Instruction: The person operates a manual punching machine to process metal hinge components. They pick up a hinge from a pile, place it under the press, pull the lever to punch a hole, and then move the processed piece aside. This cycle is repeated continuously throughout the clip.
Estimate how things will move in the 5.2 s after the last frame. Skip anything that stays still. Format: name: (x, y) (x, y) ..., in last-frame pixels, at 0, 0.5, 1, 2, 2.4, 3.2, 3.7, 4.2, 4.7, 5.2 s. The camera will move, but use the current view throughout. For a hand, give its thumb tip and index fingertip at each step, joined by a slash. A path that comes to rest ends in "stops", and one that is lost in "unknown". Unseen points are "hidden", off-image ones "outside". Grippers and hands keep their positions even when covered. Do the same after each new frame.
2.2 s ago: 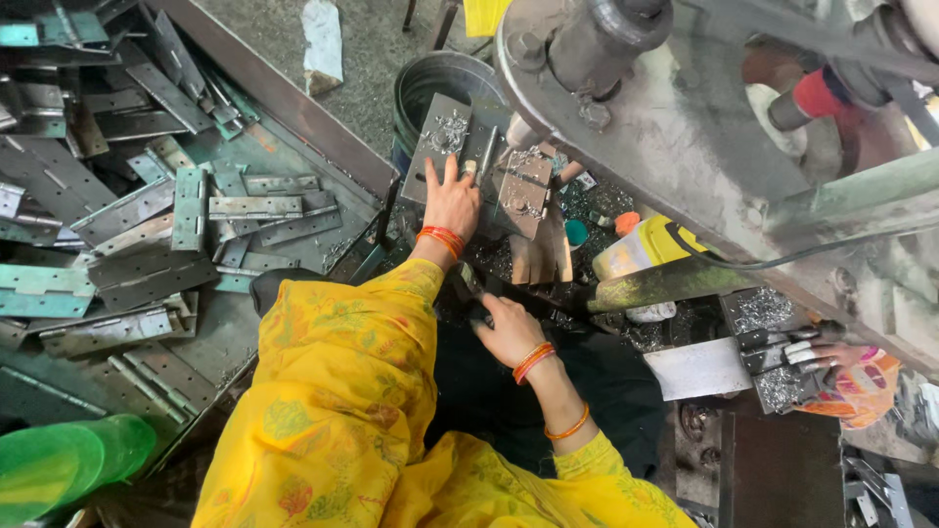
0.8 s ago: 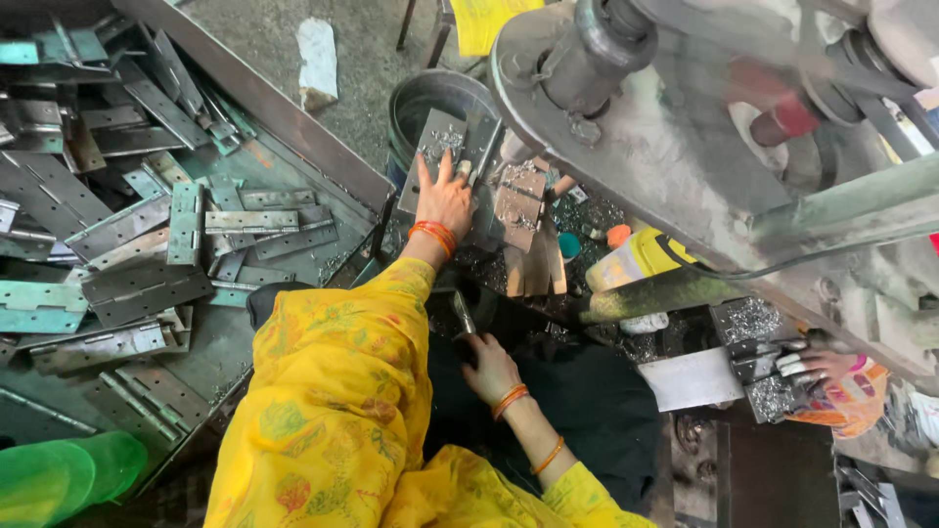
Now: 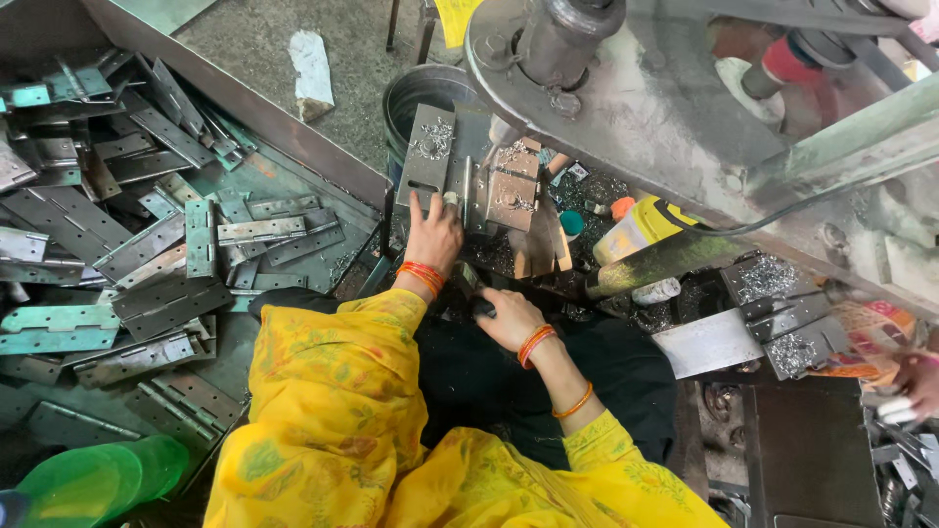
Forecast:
steel hinge: (468, 191) (467, 203) (512, 192) (475, 186) (471, 171) (469, 162) (469, 157) (478, 146) (474, 138) (467, 126)
metal press lever with black knob: (478, 295) (481, 294) (486, 294) (478, 321) (482, 294) (475, 314) (479, 287) (478, 309) (477, 290) (475, 306)
left hand: (453, 235)/(451, 222) (460, 223)/(462, 201) (456, 190)/(461, 165) (460, 230)/(457, 211) (463, 209)/(456, 203) (462, 216)/(455, 206) (469, 222)/(458, 204) (469, 213)/(460, 196) (467, 191)/(459, 184) (451, 185)/(448, 167)
right hand: (477, 318)/(480, 293) (476, 313)/(482, 286) (529, 222)/(536, 208) (472, 356)/(472, 322) (484, 324)/(486, 297) (473, 346)/(471, 315) (479, 319)/(482, 290) (470, 346)/(470, 317) (480, 323)/(482, 295) (471, 338)/(471, 310)

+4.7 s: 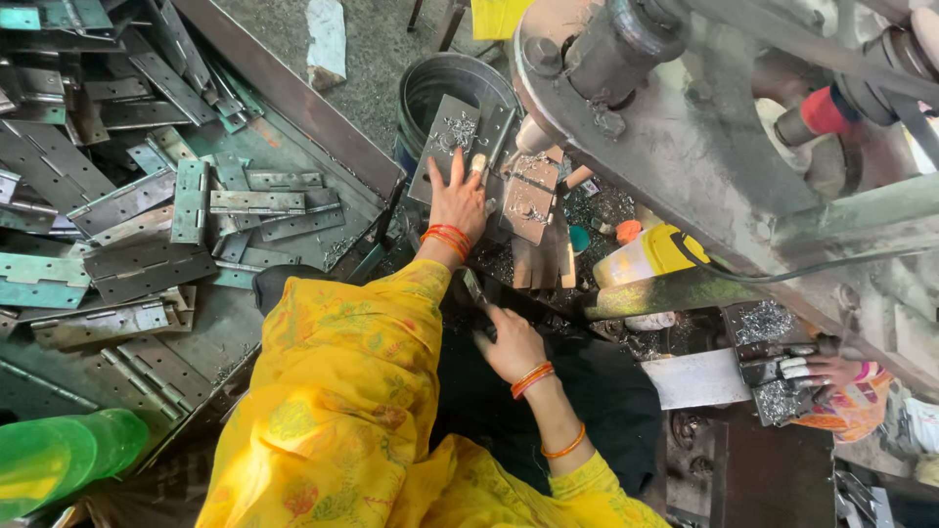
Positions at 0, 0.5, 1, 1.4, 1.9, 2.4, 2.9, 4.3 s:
steel hinge: (139, 383) (139, 383) (139, 383) (139, 383) (139, 383) (139, 383) (157, 378) (349, 202)
steel hinge: (170, 371) (170, 371) (170, 371) (170, 380) (235, 329) (258, 325) (220, 325) (220, 325)
metal press lever with black knob: (480, 304) (473, 318) (477, 299) (476, 297) (472, 298) (433, 450) (474, 319) (486, 300)
left hand: (483, 198)/(475, 189) (471, 192)/(470, 173) (246, 320)/(210, 288) (197, 359)/(119, 354) (242, 342)/(187, 324) (240, 333)/(231, 311) (176, 345)/(104, 339) (356, 206)/(340, 161)
right hand: (478, 338)/(484, 309) (464, 351)/(469, 322) (476, 322)/(479, 298) (476, 318)/(480, 295) (473, 320)/(477, 296) outside/(504, 488) (480, 340)/(474, 310) (480, 329)/(480, 304)

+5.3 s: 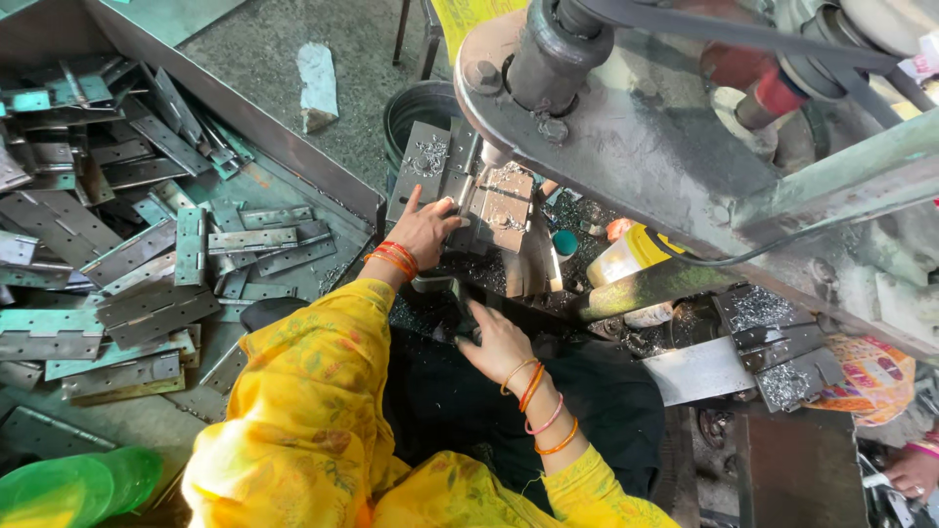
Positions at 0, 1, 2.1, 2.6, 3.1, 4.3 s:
steel hinge: (464, 198) (455, 182) (462, 171) (469, 157) (458, 168) (454, 219)
metal press lever with black knob: (464, 308) (458, 332) (463, 323) (461, 334) (463, 318) (465, 315)
left hand: (434, 243)/(461, 220) (449, 223)/(445, 215) (456, 222)/(448, 211) (459, 198)/(454, 190) (454, 222)/(446, 217) (446, 264)/(442, 252)
right hand: (462, 342)/(472, 301) (455, 369)/(457, 333) (459, 358)/(461, 326) (458, 369)/(459, 336) (463, 348)/(468, 316) (462, 345)/(470, 315)

